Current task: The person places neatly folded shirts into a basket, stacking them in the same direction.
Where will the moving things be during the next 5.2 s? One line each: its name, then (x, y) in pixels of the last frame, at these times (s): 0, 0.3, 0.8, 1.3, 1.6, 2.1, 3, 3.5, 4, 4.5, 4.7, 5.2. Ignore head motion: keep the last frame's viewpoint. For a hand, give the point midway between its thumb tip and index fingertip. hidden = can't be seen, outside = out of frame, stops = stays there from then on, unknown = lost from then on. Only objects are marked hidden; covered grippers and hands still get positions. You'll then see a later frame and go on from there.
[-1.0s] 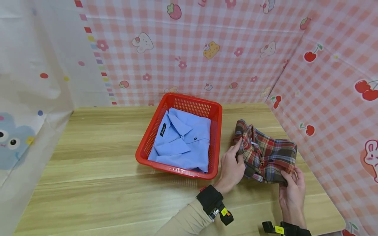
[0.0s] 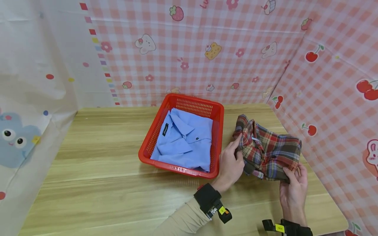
folded red and brown plaid shirt: (268, 149) (269, 149) (269, 147) (268, 147) (266, 145) (259, 143) (252, 141) (247, 138) (242, 137) (238, 136) (236, 135) (231, 134)
left hand: (238, 140) (238, 140) (238, 139) (236, 138) (234, 138) (228, 136) (221, 135) (215, 133) (210, 132) (206, 132) (205, 131) (199, 131)
right hand: (283, 161) (285, 161) (285, 160) (284, 159) (283, 158) (277, 155) (271, 151) (265, 148) (261, 146) (257, 145) (256, 145) (251, 144)

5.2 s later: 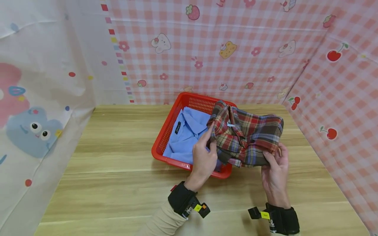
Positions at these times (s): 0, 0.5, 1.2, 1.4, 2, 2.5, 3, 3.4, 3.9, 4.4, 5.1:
folded red and brown plaid shirt: (245, 134) (240, 134) (232, 133) (230, 132) (223, 132) (217, 132) (210, 131) (206, 131) (203, 132) (200, 131) (197, 136)
left hand: (212, 130) (207, 130) (199, 129) (198, 129) (191, 129) (185, 129) (179, 129) (175, 129) (171, 130) stops
right hand: (265, 145) (260, 144) (252, 142) (250, 141) (243, 140) (237, 139) (231, 139) (227, 138) (222, 138) (219, 139) (214, 139)

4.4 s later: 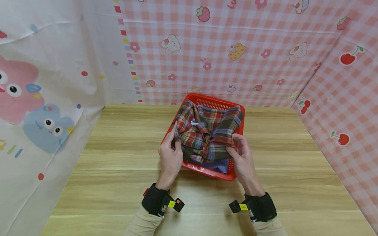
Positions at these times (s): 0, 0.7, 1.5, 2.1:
folded red and brown plaid shirt: (208, 132) (204, 137) (201, 138) (201, 138)
left hand: (178, 129) (177, 132) (169, 136) (164, 138)
right hand: (226, 140) (222, 141) (226, 145) (230, 147)

